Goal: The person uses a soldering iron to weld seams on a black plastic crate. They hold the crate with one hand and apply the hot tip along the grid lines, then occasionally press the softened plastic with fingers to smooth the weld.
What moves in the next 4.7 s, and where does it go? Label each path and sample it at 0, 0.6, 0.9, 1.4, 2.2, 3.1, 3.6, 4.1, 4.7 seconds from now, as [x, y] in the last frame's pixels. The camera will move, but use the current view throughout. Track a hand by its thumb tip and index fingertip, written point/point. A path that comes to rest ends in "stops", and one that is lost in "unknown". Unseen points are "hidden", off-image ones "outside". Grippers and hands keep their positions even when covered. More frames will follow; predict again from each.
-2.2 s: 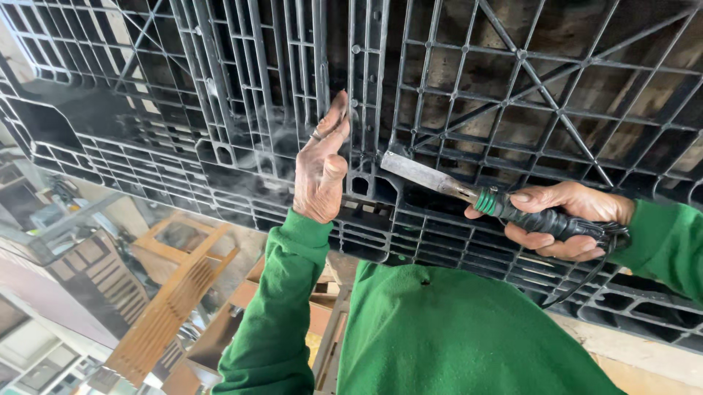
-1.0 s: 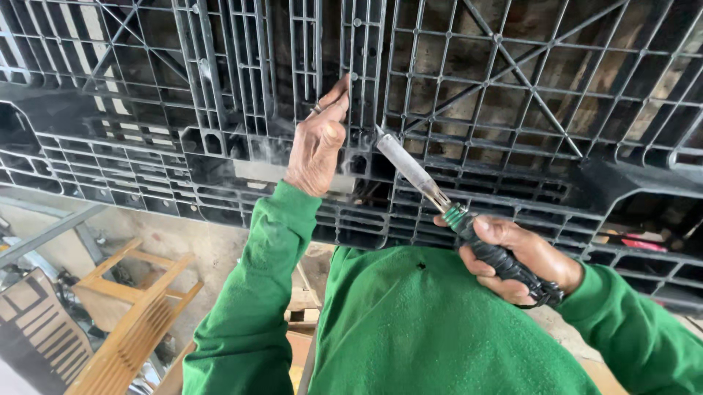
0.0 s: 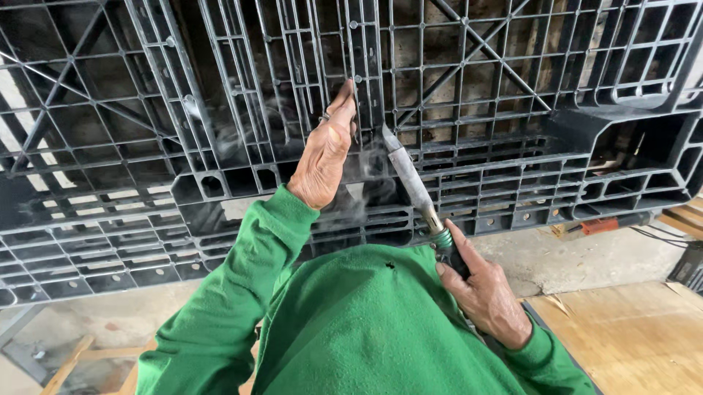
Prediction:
soldering iron with green and black handle: [436, 228] [468, 216] [477, 205] [471, 206] [483, 164] [688, 176] outside outside outside
left hand: [341, 133]/[358, 90] [344, 132]/[359, 91] [341, 132]/[358, 91] [344, 125]/[355, 93] [345, 125]/[344, 114] [630, 180]/[622, 177] outside outside outside
right hand: [444, 269]/[451, 222] [480, 257]/[486, 197] [493, 248]/[494, 188] [490, 248]/[485, 190] [476, 204]/[480, 165] [641, 199]/[672, 175] outside outside outside

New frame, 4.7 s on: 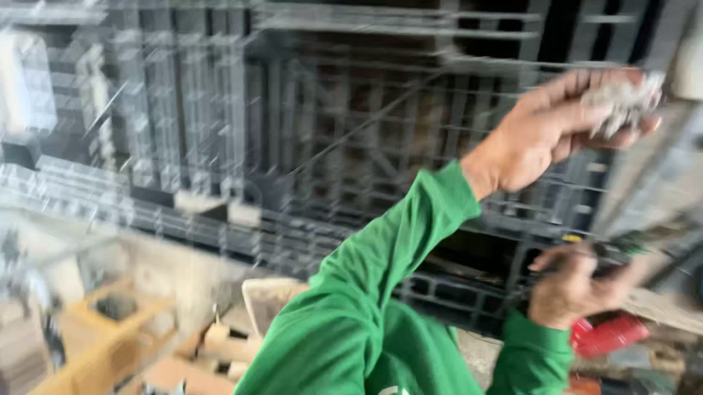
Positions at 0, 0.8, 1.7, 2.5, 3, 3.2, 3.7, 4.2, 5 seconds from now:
soldering iron with green and black handle: [643, 238] [428, 286] [400, 252] [282, 251] [257, 280] [244, 287] [227, 266] [156, 214] [154, 260]
small gray-white rag: [622, 103] hidden [241, 208] [199, 52] hidden hidden hidden hidden hidden
left hand: [590, 107]/[616, 87] [251, 199]/[253, 192] [230, 205]/[243, 201] [208, 71]/[198, 48] [211, 124]/[212, 106] [225, 169]/[228, 157] [178, 295]/[209, 283] [153, 262]/[165, 237] [129, 295]/[146, 292]
right hand: [585, 251]/[617, 239] [397, 296]/[419, 281] [371, 276]/[397, 250] [258, 277]/[283, 256] [231, 308]/[266, 285] [223, 325]/[255, 291] [211, 302]/[227, 291] [173, 278]/[150, 252] [263, 222]/[268, 210]

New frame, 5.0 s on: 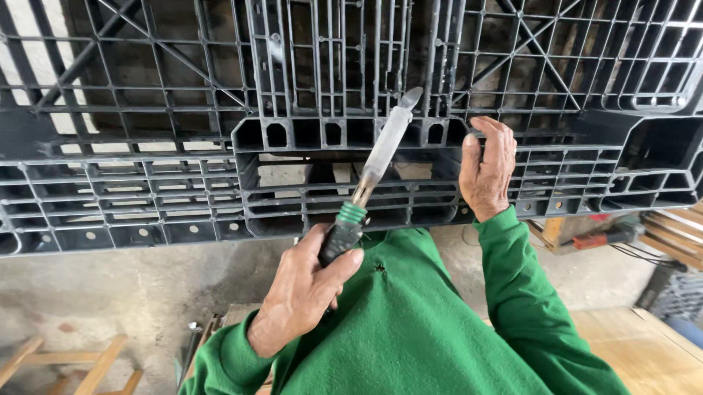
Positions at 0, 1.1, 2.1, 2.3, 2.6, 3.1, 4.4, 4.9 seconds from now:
soldering iron with green and black handle: [358, 202] [374, 184] [392, 186] [394, 186] [392, 185] [381, 170] [370, 166] [373, 180]
left hand: [357, 255]/[345, 249] [370, 224]/[373, 250] [381, 220]/[390, 241] [384, 217]/[393, 239] [384, 219]/[390, 243] [364, 200]/[366, 233] [351, 192]/[350, 227] [355, 209]/[361, 239]

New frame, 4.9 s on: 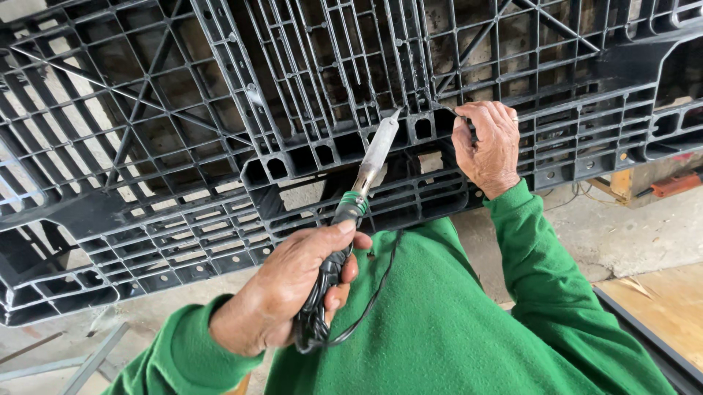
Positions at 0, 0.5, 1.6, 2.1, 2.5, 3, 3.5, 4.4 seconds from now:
soldering iron with green and black handle: [359, 192] [362, 200] [399, 197] [425, 195] [438, 192] [441, 189] [434, 183] [518, 165]
left hand: [346, 224]/[364, 248] [346, 233]/[370, 254] [392, 232]/[415, 251] [436, 229]/[455, 247] [453, 224]/[471, 238] [460, 222]/[477, 234] [490, 226]/[451, 228] [363, 84]/[380, 69]
right hand: [458, 121]/[461, 110] [458, 120]/[461, 110] [463, 117]/[464, 104] [455, 119]/[458, 100] [454, 120]/[457, 99] [455, 121]/[457, 100] [512, 170]/[487, 159] [542, 196]/[549, 163]

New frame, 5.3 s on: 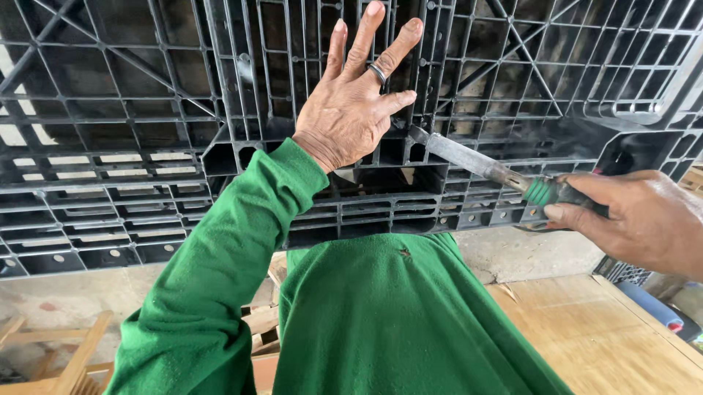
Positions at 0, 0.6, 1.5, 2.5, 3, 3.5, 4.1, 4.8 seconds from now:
soldering iron with green and black handle: [525, 185] [513, 194] [496, 219] [403, 229] [395, 226] [394, 226] [427, 254] [417, 248]
left hand: [385, 111]/[406, 103] [388, 108]/[406, 102] [384, 102]/[413, 93] [371, 105]/[407, 96] [373, 109]/[406, 99] [373, 111]/[406, 97] [369, 102]/[406, 86] [369, 95]/[399, 73]
right hand: [544, 215]/[549, 202] [531, 228]/[544, 219] [509, 266]/[515, 222] [403, 268]/[385, 265] [383, 266]/[366, 266] [383, 265]/[368, 266] [423, 299]/[399, 288] [430, 288]/[402, 280]

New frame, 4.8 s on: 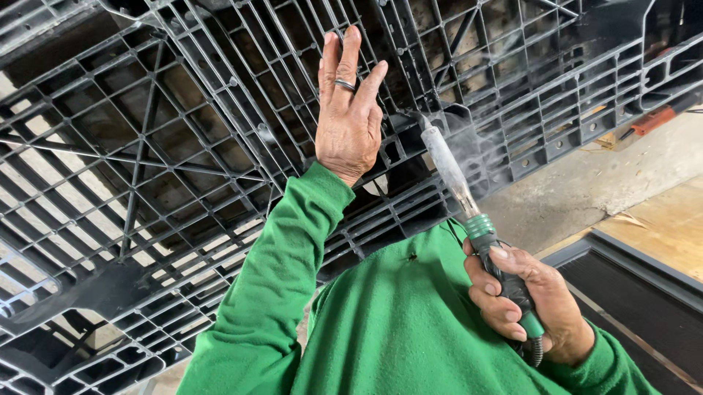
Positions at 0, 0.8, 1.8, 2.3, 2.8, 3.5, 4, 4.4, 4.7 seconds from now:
soldering iron with green and black handle: [472, 214] [469, 203] [593, 140] [562, 96] [563, 102] [565, 104] [565, 98] [527, 109] [521, 103]
left hand: [370, 99]/[385, 68] [370, 103]/[381, 73] [440, 178]/[391, 164] [436, 167]/[395, 163] [434, 166]/[395, 163] [433, 163]/[394, 160] stops
right hand: [501, 246]/[471, 248] [500, 236]/[470, 240] [584, 174]/[603, 131] [596, 124]/[571, 73] [603, 133]/[566, 82] [597, 128]/[569, 76] [610, 129]/[576, 75] [588, 138]/[563, 69] [585, 129]/[563, 63]

